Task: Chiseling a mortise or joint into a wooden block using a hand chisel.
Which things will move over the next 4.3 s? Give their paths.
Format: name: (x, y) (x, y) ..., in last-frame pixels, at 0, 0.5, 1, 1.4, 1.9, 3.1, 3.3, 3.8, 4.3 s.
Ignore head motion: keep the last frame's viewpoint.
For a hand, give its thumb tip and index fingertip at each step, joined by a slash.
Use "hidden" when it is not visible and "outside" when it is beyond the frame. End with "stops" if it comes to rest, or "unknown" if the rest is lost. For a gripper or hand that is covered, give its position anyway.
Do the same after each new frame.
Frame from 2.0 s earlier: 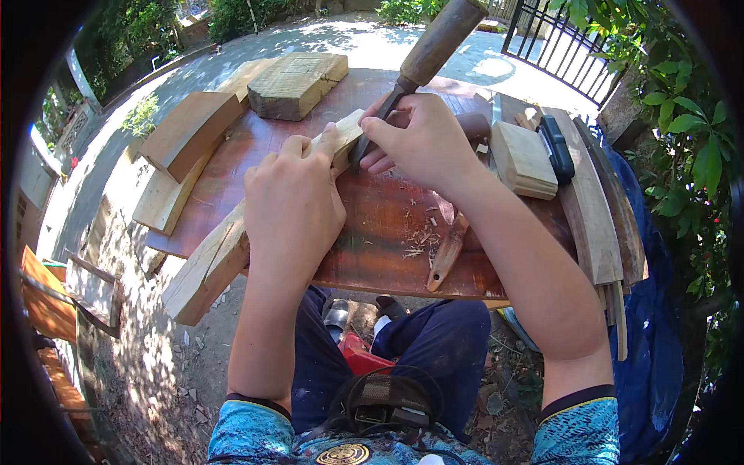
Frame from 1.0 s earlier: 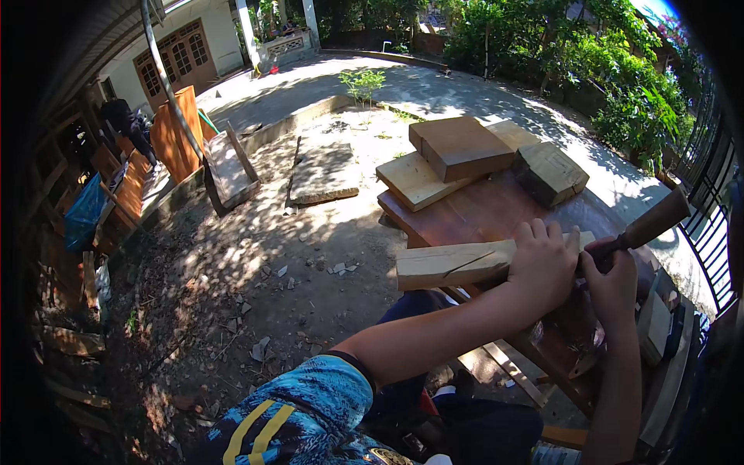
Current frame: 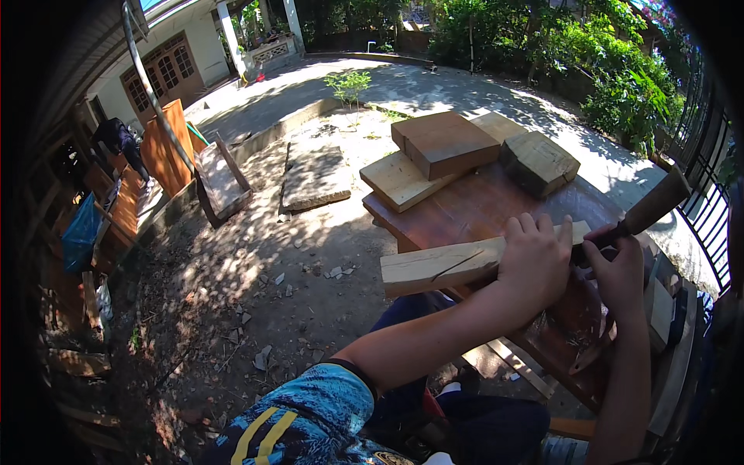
long pale wooden beam with mortise: (488, 258) (487, 257) (490, 254) (471, 236) (484, 238) stops
wooden-handled chisel: (631, 222) (630, 224) (627, 222) (640, 236) (645, 235) (636, 221) (637, 220) (627, 214) (627, 210)
left hand: (554, 260)/(559, 218) (553, 259)/(564, 215) (552, 247)/(561, 217) (545, 257)/(547, 226) (531, 264)/(548, 235) (537, 270)/(552, 243) (538, 270)/(552, 244) (540, 269)/(554, 244) (545, 263)/(552, 245)
right hand: (589, 244)/(593, 240) (594, 243)/(598, 237) (593, 240)/(595, 235) (588, 235)/(593, 222) (581, 248)/(583, 218) (581, 255)/(585, 247) (580, 257)/(584, 247) (577, 262)/(582, 250) (581, 253)/(582, 244)

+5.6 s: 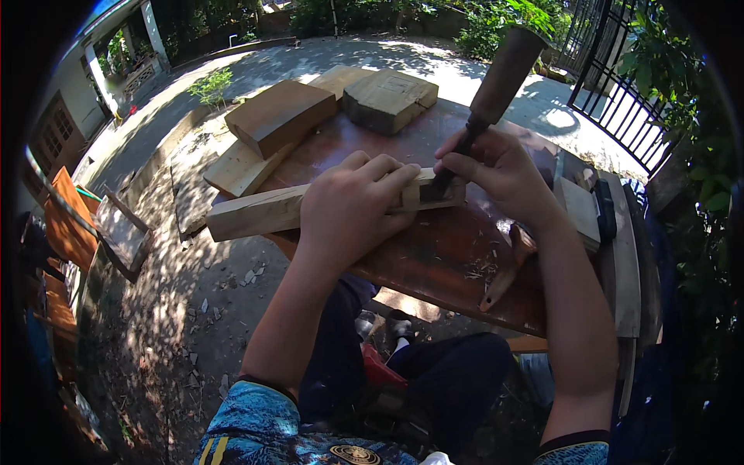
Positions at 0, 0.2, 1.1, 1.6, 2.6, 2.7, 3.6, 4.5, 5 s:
wooden-handled chisel: (486, 110) (451, 116) (462, 117) (468, 115) (466, 115) (466, 114) (483, 114) (474, 104) (469, 110)
left hand: (402, 205)/(414, 171) (401, 208)/(409, 177) (402, 206)/(416, 172) (401, 206)/(419, 170) (401, 208)/(416, 173) (402, 207)/(415, 171) (422, 206)/(425, 178) (426, 203)/(420, 184) (409, 213)/(418, 179)
right hand: (447, 166)/(439, 157) (434, 177)/(428, 162) (436, 163)/(429, 152) (439, 163)/(430, 156) (434, 167)/(426, 164) (436, 164)/(427, 162) (443, 157)/(454, 163) (440, 117)/(455, 151) (424, 117)/(448, 153)

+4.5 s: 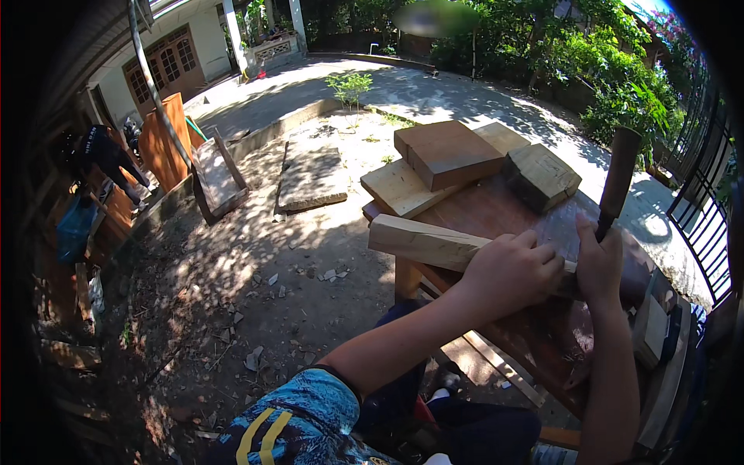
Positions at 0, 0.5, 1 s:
left hand: (546, 282)/(548, 264) (531, 286)/(549, 260) (531, 281)/(552, 253)
right hand: (582, 212)/(582, 244) (576, 212)/(581, 247) (582, 205)/(577, 225)

